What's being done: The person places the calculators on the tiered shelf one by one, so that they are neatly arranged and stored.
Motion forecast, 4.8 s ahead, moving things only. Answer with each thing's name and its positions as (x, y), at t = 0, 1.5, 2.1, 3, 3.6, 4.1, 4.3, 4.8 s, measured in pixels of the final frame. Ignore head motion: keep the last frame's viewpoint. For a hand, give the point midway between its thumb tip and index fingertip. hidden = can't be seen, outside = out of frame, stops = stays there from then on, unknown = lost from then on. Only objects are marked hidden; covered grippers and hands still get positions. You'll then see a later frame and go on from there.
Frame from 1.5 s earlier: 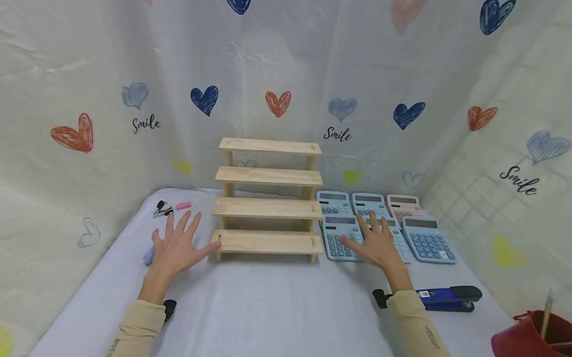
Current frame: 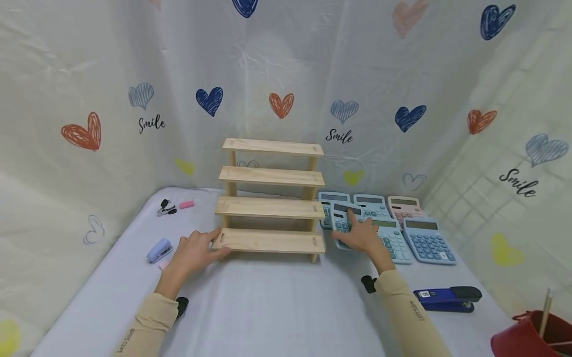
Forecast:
light blue calculator: (347, 223) (272, 140) (260, 138) stops
light blue calculator: (390, 241) (390, 241) (390, 241) (390, 241) (382, 239) (379, 225) (372, 204) (336, 150)
right hand: (350, 221) (275, 145) (266, 144) (373, 216) (384, 239) (383, 224) (376, 205) (342, 153)

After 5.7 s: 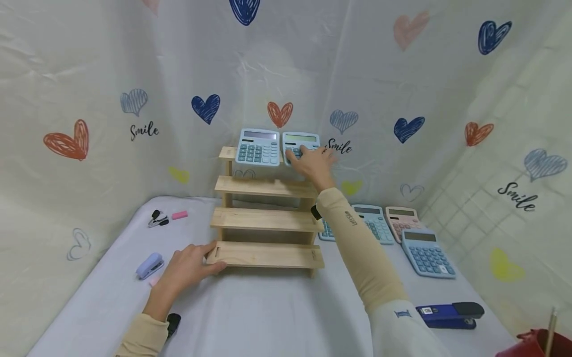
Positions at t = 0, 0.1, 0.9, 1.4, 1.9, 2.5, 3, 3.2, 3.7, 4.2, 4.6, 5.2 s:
blue calculator with blue keys: (427, 254) (427, 254) (427, 254) (427, 254) (427, 254) (423, 251) (421, 245) (407, 231) (362, 205) (305, 199) (284, 190) (258, 184)
right hand: (302, 147) (300, 147) (333, 155) (394, 197) (421, 225) (421, 240) (420, 233) (410, 221) (364, 202) (309, 198) (287, 188) (261, 186)

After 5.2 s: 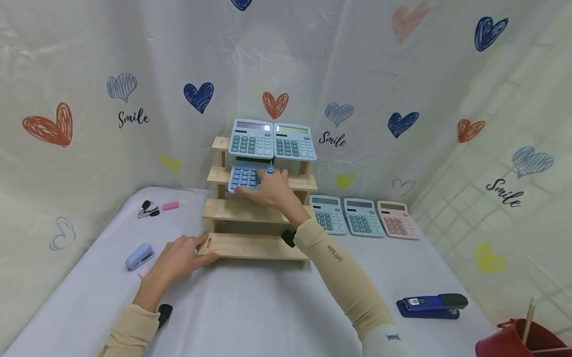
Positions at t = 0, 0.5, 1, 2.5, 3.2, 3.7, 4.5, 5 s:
blue calculator with blue keys: (251, 177) (240, 174) stops
light blue calculator: (328, 215) (328, 215) (328, 215) (327, 213) (339, 194) (307, 191) (287, 179) (287, 179)
right hand: (254, 178) (245, 181) (283, 190) (329, 215) (342, 199) (313, 198) (285, 177) (297, 176)

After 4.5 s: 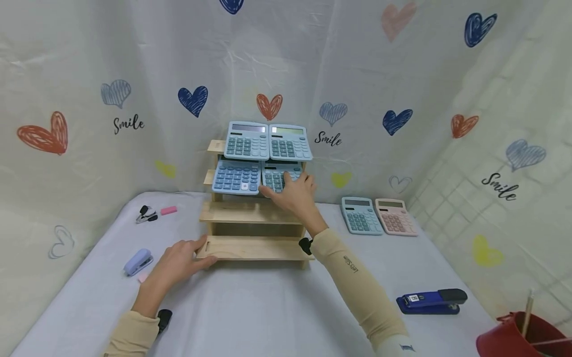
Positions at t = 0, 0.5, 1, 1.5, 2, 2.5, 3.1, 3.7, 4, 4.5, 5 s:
light blue calculator: (361, 216) (361, 216) (361, 216) (362, 214) (360, 215) (358, 220) (342, 221) (309, 228) (299, 225) (273, 220) (252, 215)
right hand: (281, 178) (293, 177) (345, 192) (360, 218) (363, 218) (360, 224) (349, 227) (321, 237) (308, 235) (281, 231) (251, 217)

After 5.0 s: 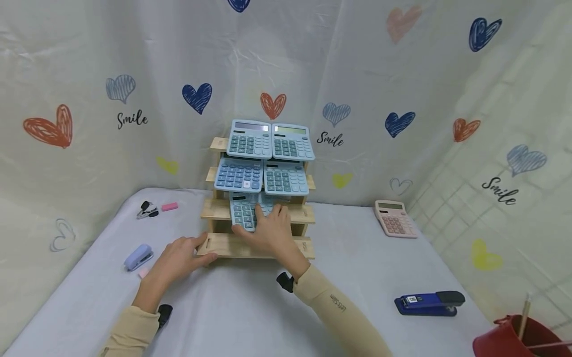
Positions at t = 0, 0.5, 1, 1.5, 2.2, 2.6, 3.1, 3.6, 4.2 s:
light blue calculator: (254, 213) (236, 209) stops
pink calculator: (395, 219) (395, 219) (395, 219) (395, 219) (394, 219) (393, 218) (383, 220) (345, 217) (298, 229)
right hand: (253, 216) (240, 215) (287, 219) (381, 207) (401, 229) (399, 225) (391, 224) (356, 225) (312, 239)

